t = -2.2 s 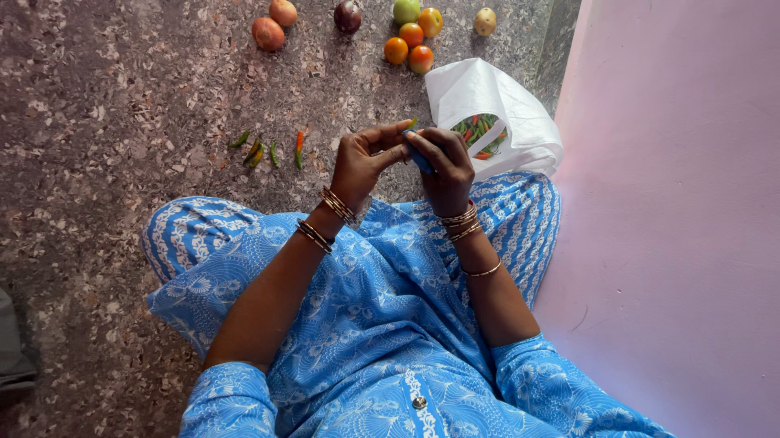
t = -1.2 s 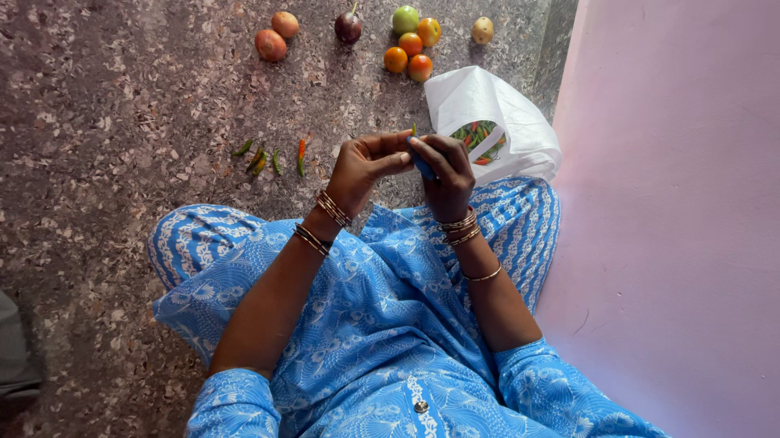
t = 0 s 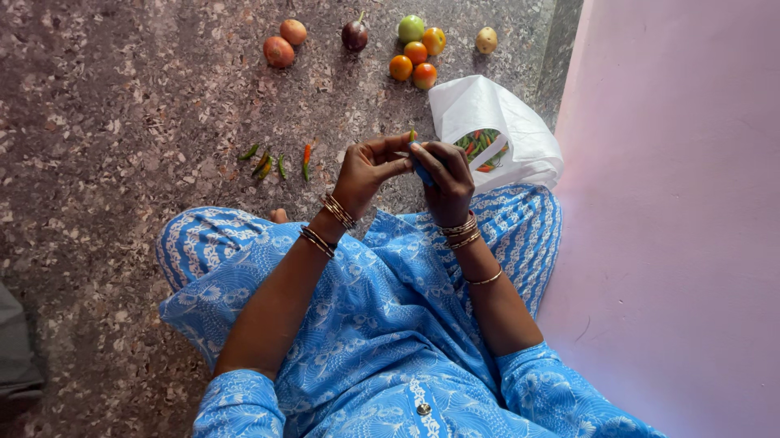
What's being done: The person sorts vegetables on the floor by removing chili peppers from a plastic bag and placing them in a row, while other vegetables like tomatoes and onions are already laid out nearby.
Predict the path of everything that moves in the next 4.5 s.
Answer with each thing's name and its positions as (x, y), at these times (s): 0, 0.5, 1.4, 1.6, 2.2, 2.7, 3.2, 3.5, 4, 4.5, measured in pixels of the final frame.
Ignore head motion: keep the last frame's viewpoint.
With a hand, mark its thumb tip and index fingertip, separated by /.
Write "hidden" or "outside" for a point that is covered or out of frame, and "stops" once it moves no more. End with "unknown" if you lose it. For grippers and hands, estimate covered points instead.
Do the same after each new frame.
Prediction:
small blue cloth: (423, 172) (420, 169) (426, 168) (436, 161) (421, 164) (438, 152) (422, 163) (431, 157) (417, 170) (424, 166)
left hand: (408, 162)/(413, 137) (406, 159)/(406, 133) (403, 151)/(404, 125) (400, 145)/(402, 128) (408, 153)/(411, 131) (414, 160)/(420, 136) (410, 160)/(414, 137) (412, 162)/(418, 144) (403, 153)/(403, 130) (406, 156)/(410, 146)
right hand: (418, 161)/(415, 143) (414, 160)/(410, 140) (418, 159)/(416, 144) (426, 152)/(427, 138) (416, 155)/(417, 136) (430, 145)/(433, 125) (417, 155)/(417, 135) (423, 150)/(426, 130) (410, 158)/(410, 139) (419, 154)/(416, 135)

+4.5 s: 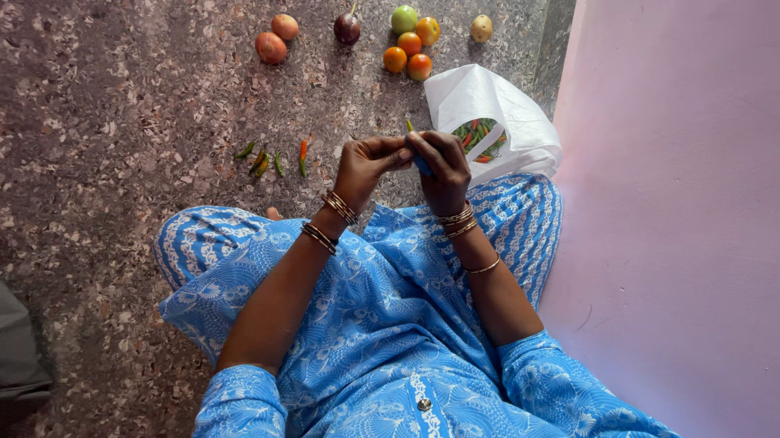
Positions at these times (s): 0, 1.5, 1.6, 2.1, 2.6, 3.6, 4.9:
yellow-green chili pepper: (409, 128) (412, 132) (414, 132) (406, 132) (398, 131) (417, 156) (400, 131)
small blue cloth: (422, 162) (417, 165) (422, 162) (416, 164) (419, 158) (438, 155) (416, 164)

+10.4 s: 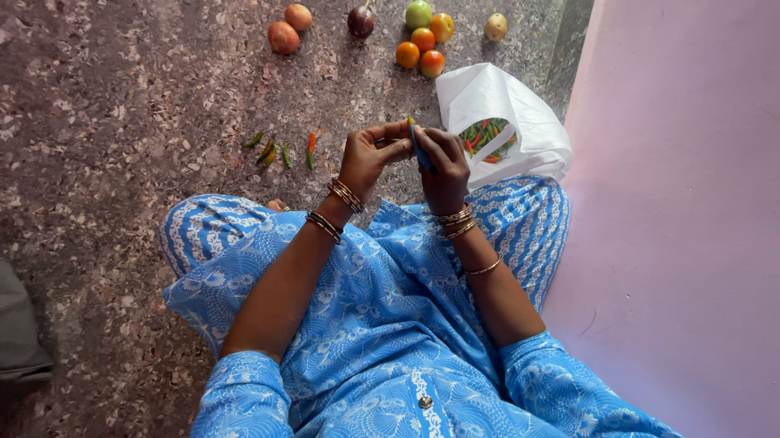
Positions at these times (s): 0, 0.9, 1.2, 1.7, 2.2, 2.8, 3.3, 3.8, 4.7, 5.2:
yellow-green chili pepper: (411, 124) (409, 121) (402, 117) (403, 122) (404, 124) (401, 126) (339, 139) (308, 135) hidden hidden
small blue cloth: (420, 153) (420, 146) (417, 150) (418, 149) (424, 152) (420, 149) (430, 149) (438, 145) (522, 129) (528, 137)
bunch of green and red chilies: (279, 150) (279, 150) (279, 150) (279, 150) (279, 150) (279, 150) (279, 150) (267, 146) (253, 139) (243, 134)
white bag of chilies: (502, 123) (502, 123) (502, 123) (502, 123) (502, 123) (502, 123) (502, 123) (502, 123) (502, 123) (486, 118)
left hand: (407, 141)/(410, 123) (409, 147)/(410, 124) (403, 137)/(404, 115) (405, 139)/(405, 121) (406, 138)/(407, 124) (405, 137)/(402, 130) (342, 146)/(336, 143) (303, 145)/(297, 130) (228, 121)/(233, 124) (428, 149)/(430, 148)
right hand: (420, 147)/(419, 126) (415, 143)/(416, 121) (414, 148)/(411, 126) (413, 146)/(414, 124) (413, 142)/(415, 133) (408, 143)/(417, 141) (417, 136)/(423, 132) (426, 132)/(431, 128) (517, 114)/(525, 110) (531, 125)/(524, 120)

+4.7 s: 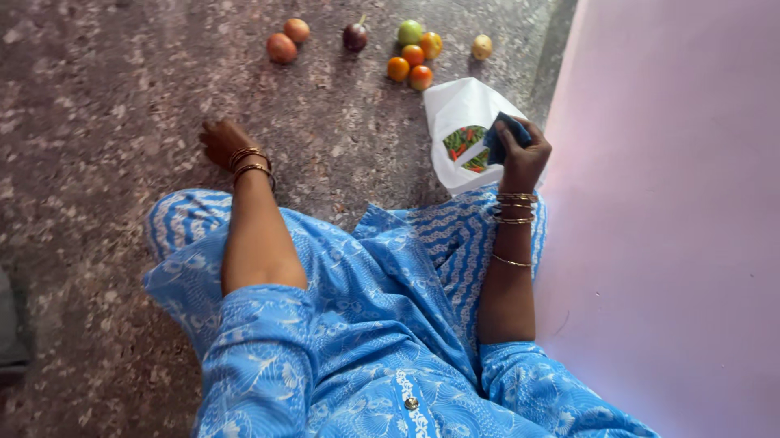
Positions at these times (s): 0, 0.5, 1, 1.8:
left hand: (222, 127)/(227, 129) (416, 155)/(418, 154) (441, 177)/(439, 166) (443, 175)/(440, 175)
right hand: (500, 123)/(507, 119) (513, 133)/(506, 128) (464, 157)/(462, 152) (441, 135)/(443, 132)

